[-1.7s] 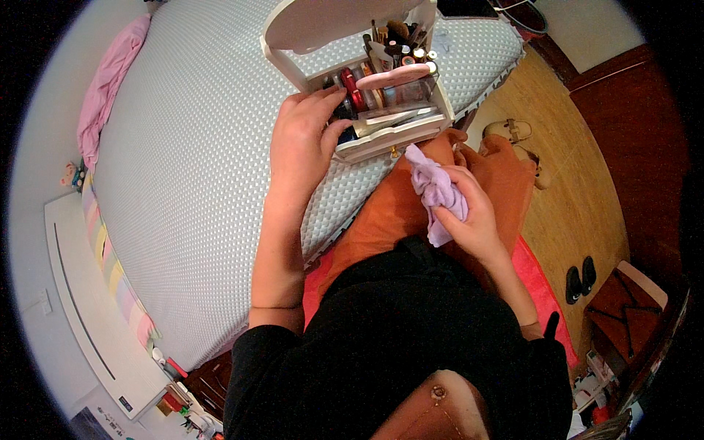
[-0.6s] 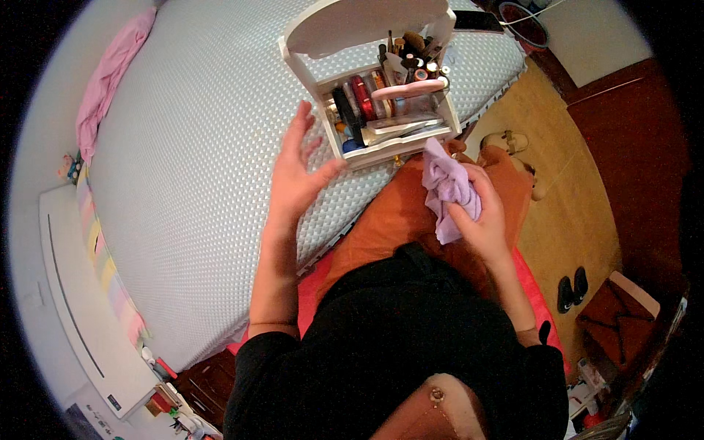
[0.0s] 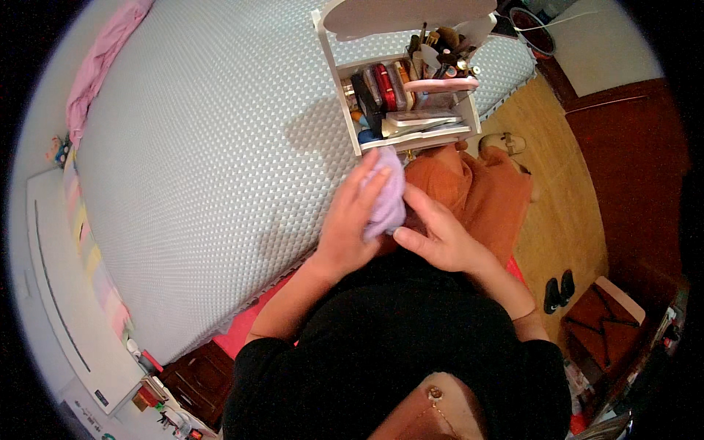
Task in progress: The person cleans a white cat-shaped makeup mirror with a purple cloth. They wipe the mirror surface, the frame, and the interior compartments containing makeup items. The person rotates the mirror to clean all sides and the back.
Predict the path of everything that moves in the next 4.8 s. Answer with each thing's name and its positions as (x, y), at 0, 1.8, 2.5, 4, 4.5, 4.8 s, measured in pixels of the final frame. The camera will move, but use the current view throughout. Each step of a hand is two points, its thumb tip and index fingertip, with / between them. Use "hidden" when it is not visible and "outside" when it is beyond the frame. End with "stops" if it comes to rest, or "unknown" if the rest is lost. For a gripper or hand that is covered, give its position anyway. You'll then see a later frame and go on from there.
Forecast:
purple cloth: (386, 192) (327, 78) (307, 43) (339, 99) (342, 121) (350, 147)
left hand: (384, 221)/(389, 169) (332, 95)/(348, 60) (326, 59)/(315, 5) (341, 91)/(331, 69) (343, 110)/(350, 95) (350, 143)/(357, 127)
right hand: (393, 233)/(389, 176) (397, 175)/(378, 134) (403, 178)/(383, 138) (399, 178)/(381, 134) stops

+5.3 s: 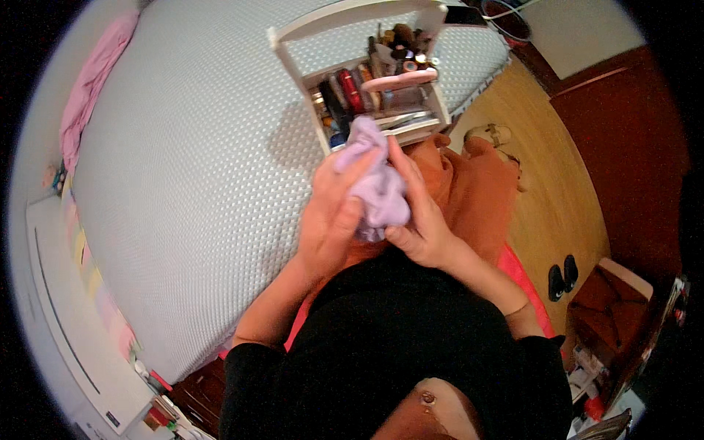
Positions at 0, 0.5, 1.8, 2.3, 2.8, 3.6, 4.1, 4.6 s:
purple cloth: (373, 181) (490, 134) (468, 145) (429, 148) (414, 150) (384, 160) (357, 171) (363, 167)
left hand: (361, 200)/(374, 157) (426, 159)/(434, 133) (388, 175)/(408, 153) (344, 159)/(342, 142) (342, 158)/(342, 145) (338, 160)/(321, 122) stops
right hand: (379, 221)/(396, 141) (484, 142)/(494, 105) (465, 163)/(463, 127) (429, 166)/(434, 125) (417, 165)/(414, 127) (385, 177)/(376, 136) (352, 193)/(349, 140) (370, 176)/(356, 145)

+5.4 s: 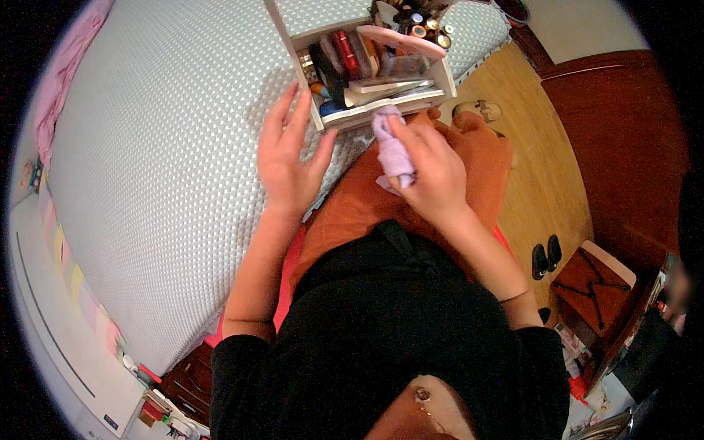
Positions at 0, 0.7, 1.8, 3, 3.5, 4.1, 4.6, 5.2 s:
purple cloth: (393, 147) (387, 126) (401, 129) (393, 130) (420, 127) (426, 99) (423, 95) (383, 102)
left hand: (326, 132)/(309, 90) (344, 121)/(355, 100) (349, 124)/(355, 102) (346, 123)/(356, 102) (347, 120)/(360, 91) (348, 126)/(371, 101) (350, 131)/(378, 102) (352, 133)/(368, 107)
right hand: (391, 163)/(390, 119) (389, 146)/(384, 94) (407, 138)/(403, 93) (388, 150)/(396, 96) (414, 150)/(423, 94) (421, 111)/(433, 69) (417, 109)/(430, 75) (388, 111)/(386, 92)

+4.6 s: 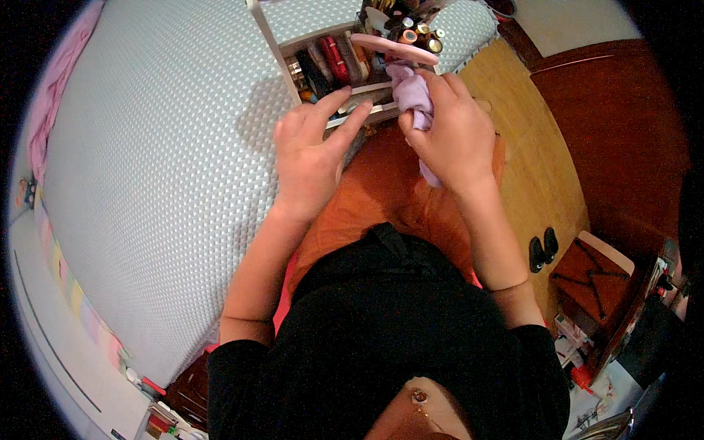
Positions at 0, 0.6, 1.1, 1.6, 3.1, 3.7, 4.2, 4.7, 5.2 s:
purple cloth: (412, 97) (372, 106) (390, 96) (445, 134) (446, 92) (410, 151) (376, 198) (395, 197) (390, 194)
left hand: (341, 136)/(367, 107) (342, 138)/(358, 111) (341, 138)/(358, 107) (314, 137)/(317, 108) (317, 137)/(310, 108) (398, 206)/(378, 152) (335, 190)/(356, 169) (343, 174)/(350, 163) (364, 206)/(375, 151)
right hand: (407, 112)/(418, 77) (377, 115)/(375, 96) (388, 111)/(396, 99) (441, 136)/(447, 95) (450, 113)/(438, 79) (440, 155)/(423, 121) (459, 171)/(464, 126) (429, 177)/(397, 182) (424, 200)/(390, 192)

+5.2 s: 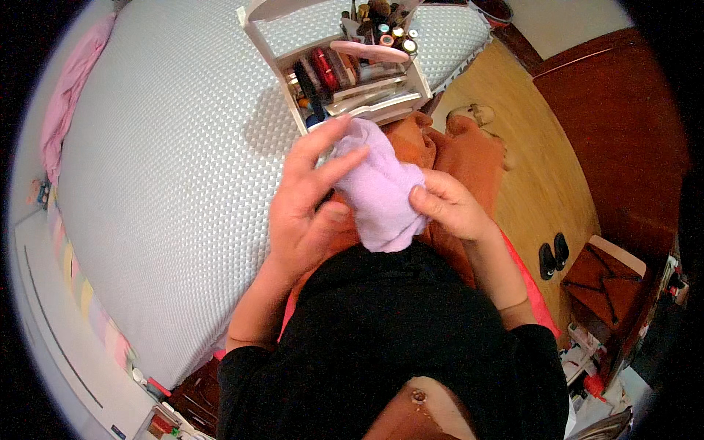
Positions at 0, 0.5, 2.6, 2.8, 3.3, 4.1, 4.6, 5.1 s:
purple cloth: (377, 187) (368, 182) (279, 101) (282, 99) (297, 134) (261, 56) (285, 95) (235, 40)
white makeup mirror with organizer box: (345, 68) (345, 68) (337, 60) (336, 61) (341, 65) (336, 59) (343, 59) (327, 57)
left hand: (349, 195)/(360, 147) (371, 196)/(366, 148) (280, 116)/(281, 79) (284, 111)/(287, 76) (292, 149)/(300, 111) (272, 83)/(276, 49) (293, 108)/(293, 80) (242, 62)/(229, 8)
right hand: (411, 192)/(381, 188) (391, 203)/(389, 162) (347, 162)/(324, 122) (347, 161)/(324, 123) (350, 156)/(327, 123) (355, 159)/(328, 122) stops

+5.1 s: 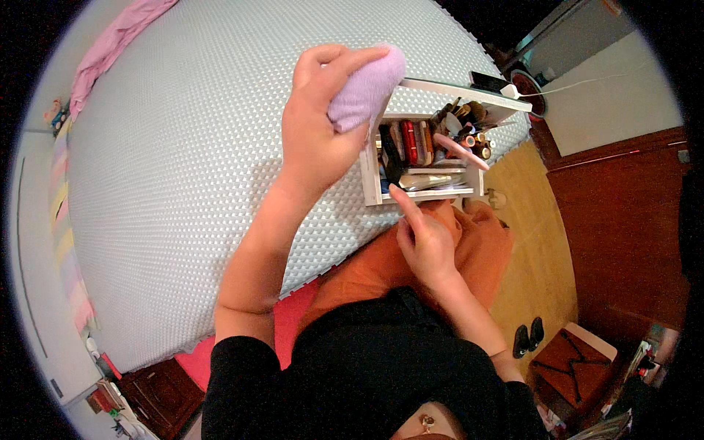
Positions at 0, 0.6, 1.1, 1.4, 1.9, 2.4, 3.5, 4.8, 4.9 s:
purple cloth: (366, 88) (357, 111) (359, 181) (355, 206) (378, 222) (372, 196) (407, 208) (433, 215) (431, 213)
white makeup mirror with organizer box: (433, 143) (426, 140) (424, 138) (423, 139) (423, 142) (432, 144) (420, 147) (411, 144) (411, 145)
left hand: (359, 111)/(380, 56) (350, 130)/(350, 83) (360, 196)/(363, 159) (354, 214)/(356, 177) (378, 234)/(390, 204) (363, 213)/(386, 181) (372, 173)/(370, 148) (370, 164)/(363, 137) (370, 164)/(363, 137)
right hand: (403, 225)/(394, 186) (405, 225)/(400, 186) (408, 226)/(403, 186) (409, 226)/(406, 185) (407, 225)/(402, 187) (400, 224)/(395, 184) (401, 221)/(394, 204) (430, 218)/(441, 198) (426, 217)/(439, 199)

